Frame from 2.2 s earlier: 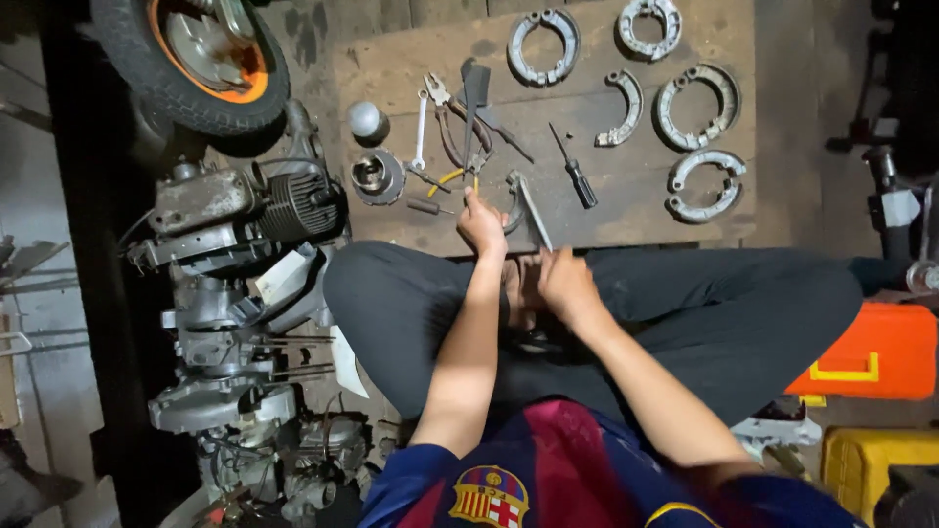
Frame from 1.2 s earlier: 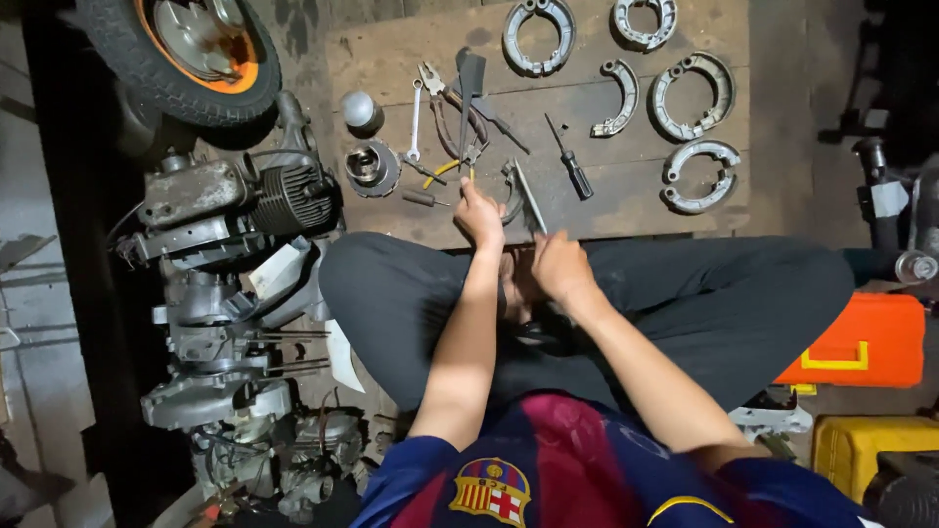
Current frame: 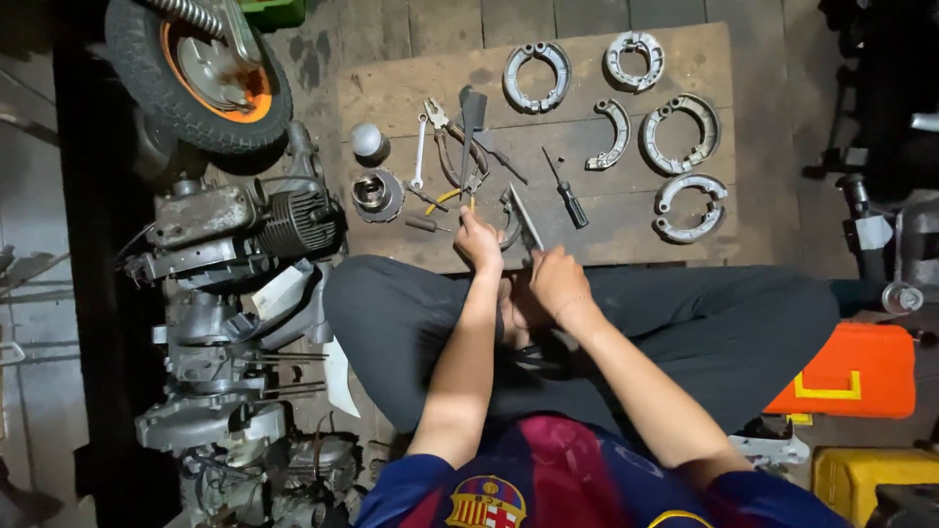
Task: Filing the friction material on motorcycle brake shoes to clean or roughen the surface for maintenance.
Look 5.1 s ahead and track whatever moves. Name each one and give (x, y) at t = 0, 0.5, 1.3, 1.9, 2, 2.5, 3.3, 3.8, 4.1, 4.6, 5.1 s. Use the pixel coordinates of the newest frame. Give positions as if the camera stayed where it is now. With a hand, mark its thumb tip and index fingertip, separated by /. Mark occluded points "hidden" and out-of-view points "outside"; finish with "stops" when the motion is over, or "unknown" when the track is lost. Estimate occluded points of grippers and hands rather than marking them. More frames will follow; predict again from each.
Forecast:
wire brush: (530, 227) (524, 253) (526, 270) (532, 226) (525, 232) (528, 257) (525, 256) (533, 233) (531, 258) (534, 231) (529, 221)
right hand: (537, 266)/(552, 277) (535, 289)/(551, 301) (537, 287)/(550, 297) (537, 254)/(550, 265) (537, 277)/(549, 289) (542, 280)/(555, 295) (537, 279)/(551, 294) (542, 252)/(554, 267) (539, 278)/(548, 293) (541, 248)/(550, 267) (535, 252)/(549, 264)

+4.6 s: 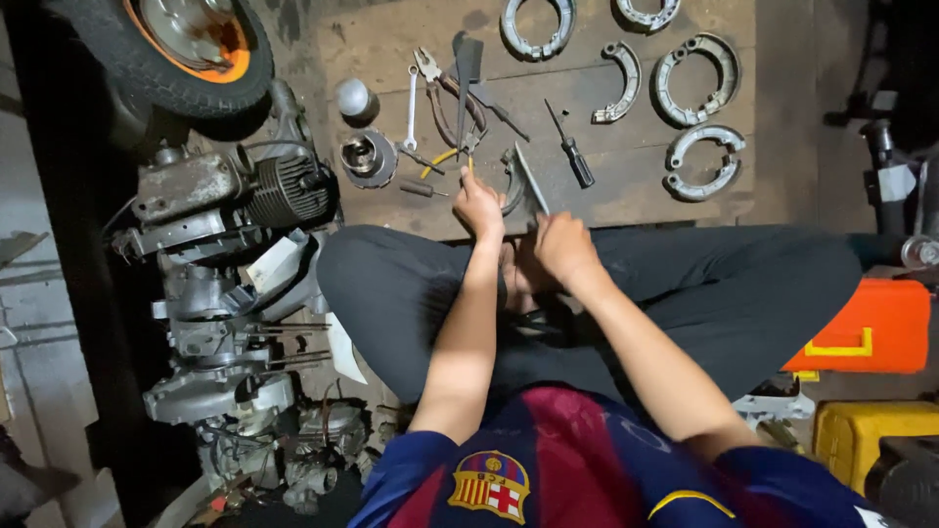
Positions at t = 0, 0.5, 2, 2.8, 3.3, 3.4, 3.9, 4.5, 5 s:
wire brush: (536, 188) (531, 177) (534, 211) (535, 204) (538, 187) (533, 196) (532, 220) (529, 181) (531, 186)
left hand: (459, 165)/(484, 192) (459, 163)/(480, 186) (470, 166)/(500, 196) (475, 167)/(507, 195) (474, 165)/(507, 196) (467, 165)/(500, 193) (466, 171)/(499, 197) (455, 165)/(482, 188) (449, 165)/(477, 189)
right hand: (543, 207)/(553, 227) (537, 211)/(552, 223) (549, 231)/(559, 246) (545, 225)/(551, 245) (543, 216)/(556, 233) (545, 242)/(555, 258) (545, 239)/(554, 259) (538, 223)/(555, 230) (544, 233)/(559, 242)

